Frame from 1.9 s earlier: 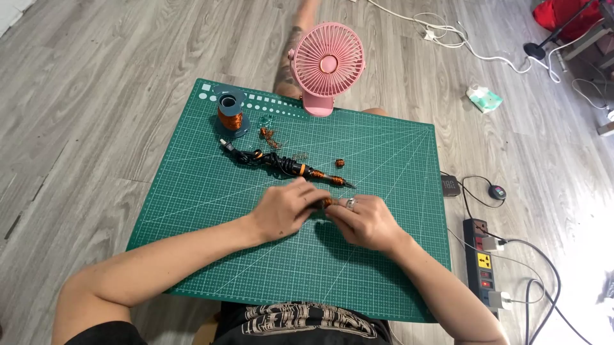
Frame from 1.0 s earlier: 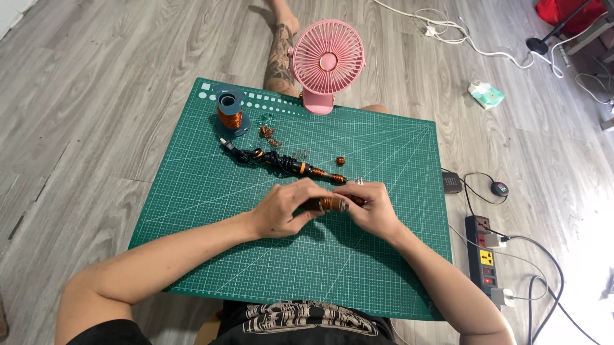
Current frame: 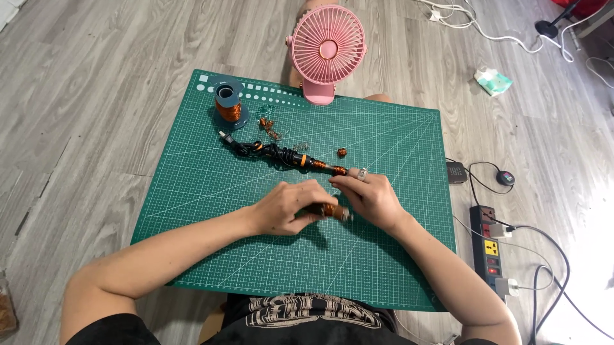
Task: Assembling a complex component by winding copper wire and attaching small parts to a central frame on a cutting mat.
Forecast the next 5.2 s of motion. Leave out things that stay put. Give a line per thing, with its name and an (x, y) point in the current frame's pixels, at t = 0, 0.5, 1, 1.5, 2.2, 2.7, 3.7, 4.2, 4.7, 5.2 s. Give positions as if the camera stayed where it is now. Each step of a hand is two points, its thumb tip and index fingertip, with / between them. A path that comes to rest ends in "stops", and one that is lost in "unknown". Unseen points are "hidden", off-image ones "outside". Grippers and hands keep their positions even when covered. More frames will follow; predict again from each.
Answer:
dark cylindrical component with copper winding: (327, 210) (323, 183) (330, 199) (326, 193) (320, 178) (331, 209) (331, 207) (325, 200) (331, 208) (323, 198)
left hand: (324, 213)/(334, 205) (318, 187)/(327, 175) (324, 200)/(336, 189) (320, 196)/(331, 184) (319, 188)/(327, 169) (323, 207)/(338, 198) (321, 206)/(336, 197) (321, 201)/(334, 189) (323, 208)/(336, 199) (321, 212)/(337, 191)
right hand: (337, 180)/(335, 182) (331, 204)/(326, 204) (344, 179)/(340, 176) (344, 187)/(339, 191) (331, 196)/(328, 198) (341, 180)/(338, 182) (338, 185)/(337, 183) (343, 194)/(332, 194) (346, 179)/(342, 179) (340, 185)/(333, 178)

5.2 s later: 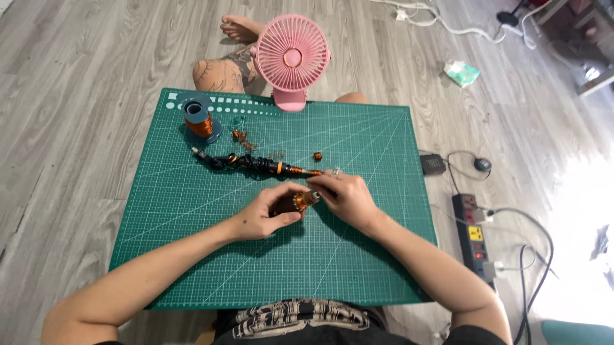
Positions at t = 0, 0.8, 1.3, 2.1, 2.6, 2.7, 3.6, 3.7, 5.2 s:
dark cylindrical component with copper winding: (300, 201) (310, 211) (299, 188) (292, 179) (306, 206) (298, 193) (294, 183) (299, 192) (303, 198)
left hand: (299, 216)/(314, 193) (301, 214)/(312, 190) (297, 194)/(303, 177) (294, 188)/(297, 165) (301, 209)/(311, 195) (296, 199)/(304, 180) (295, 193)/(301, 173) (296, 196)/(307, 178) (294, 201)/(307, 189)
right hand: (318, 187)/(310, 180) (324, 184)/(321, 188) (315, 205)/(305, 207) (310, 202)/(307, 207) (318, 190)/(317, 194) (314, 198)/(312, 204) (308, 201)/(308, 205) (312, 199)/(310, 204) (322, 194)/(315, 193)

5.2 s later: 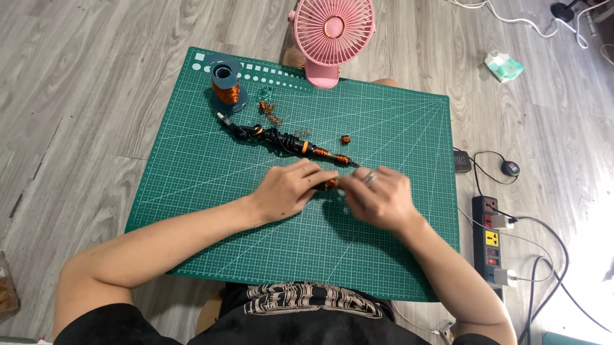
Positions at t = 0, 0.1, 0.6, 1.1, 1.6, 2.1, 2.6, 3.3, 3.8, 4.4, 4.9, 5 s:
dark cylindrical component with copper winding: (328, 184) (333, 192) (318, 167) (320, 168) (329, 183) (333, 196) (321, 169) (328, 182) (330, 195) (319, 174) (328, 193) (329, 194)
left hand: (319, 185)/(334, 175) (322, 190)/(338, 178) (318, 175)/(327, 156) (316, 174)/(327, 160) (323, 186)/(336, 171) (321, 193)/(336, 176) (314, 172)/(327, 160) (322, 183)/(334, 172) (320, 193)/(334, 179) (312, 179)/(323, 164) (316, 189)/(329, 179) (317, 189)/(331, 178)
right hand: (351, 183)/(344, 180) (356, 172)/(348, 172) (338, 187)/(329, 184) (334, 197)/(325, 194) (345, 179)/(342, 175) (353, 168)/(350, 171) (336, 192)/(331, 195) (338, 188)/(340, 187) (345, 177)/(340, 179) (332, 192)/(328, 191) (341, 181)/(337, 187) (350, 171)/(344, 182)

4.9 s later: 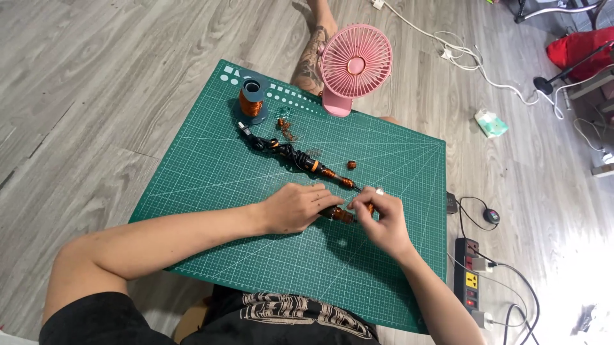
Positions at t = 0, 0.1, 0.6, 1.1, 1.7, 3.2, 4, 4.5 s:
dark cylindrical component with copper winding: (336, 214) (338, 215) (340, 215) (330, 185) (337, 208) (340, 217) (342, 225) (341, 195)
left hand: (324, 209)/(339, 201) (327, 208)/(342, 200) (331, 206)/(343, 206) (328, 189)/(336, 174) (329, 209)/(343, 198) (325, 213)/(339, 201) (331, 218)/(345, 211) (335, 201)/(346, 188)
right hand: (353, 204)/(348, 209) (361, 196)/(355, 205) (363, 194)/(350, 191) (343, 211)/(332, 204) (348, 204)/(342, 203) (361, 203)/(358, 205) (361, 205)/(356, 208) (349, 213)/(345, 217)

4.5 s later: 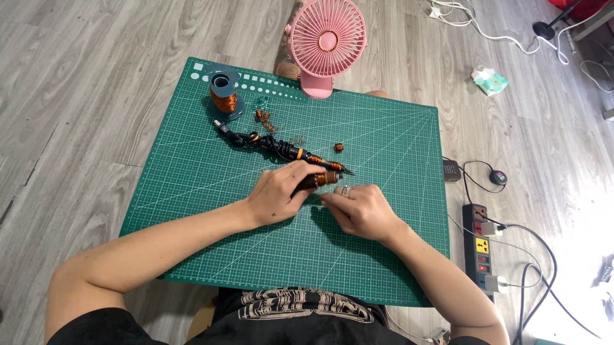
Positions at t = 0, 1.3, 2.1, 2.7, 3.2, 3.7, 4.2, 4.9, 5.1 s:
dark cylindrical component with copper winding: (319, 179) (323, 202) (309, 174) (311, 175) (306, 167) (307, 168) (302, 163) (309, 171) (318, 192)
left hand: (314, 185)/(323, 171) (316, 203)/(330, 193) (312, 187)/(317, 166) (313, 187)/(319, 167) (311, 181)/(316, 160) (312, 182)/(317, 160) (310, 177)/(312, 155) (309, 180)/(315, 161) (313, 192)/(324, 181)
right hand: (327, 196)/(324, 200) (332, 184)/(327, 184) (334, 177)/(334, 167) (328, 190)/(329, 185) (342, 169)/(339, 168) (336, 193)/(329, 187) (361, 159)/(354, 155) (345, 211)/(342, 211) (350, 191)/(345, 199)

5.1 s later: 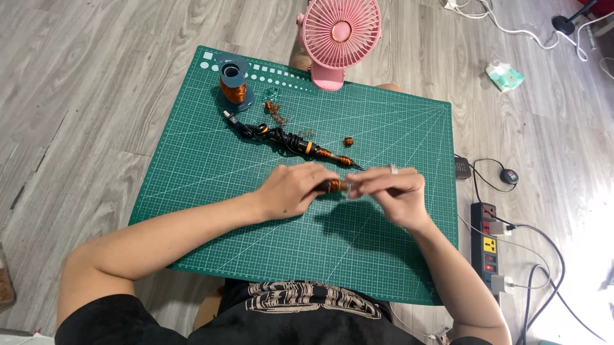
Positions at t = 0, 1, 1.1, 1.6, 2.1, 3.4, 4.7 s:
dark cylindrical component with copper winding: (331, 186) (325, 168) (325, 169) (328, 181) (332, 190) (322, 159) (333, 183)
left hand: (325, 186)/(337, 176) (324, 179)/(333, 158) (324, 178)/(332, 158) (324, 186)/(334, 173) (325, 190)/(334, 182) (321, 168)/(325, 149) (326, 185)/(340, 174)
right hand: (364, 187)/(359, 194) (349, 181)/(330, 182) (349, 183)/(330, 185) (348, 184)/(337, 175) (352, 174)/(346, 168) (339, 190)/(334, 193) (358, 172)/(355, 170)

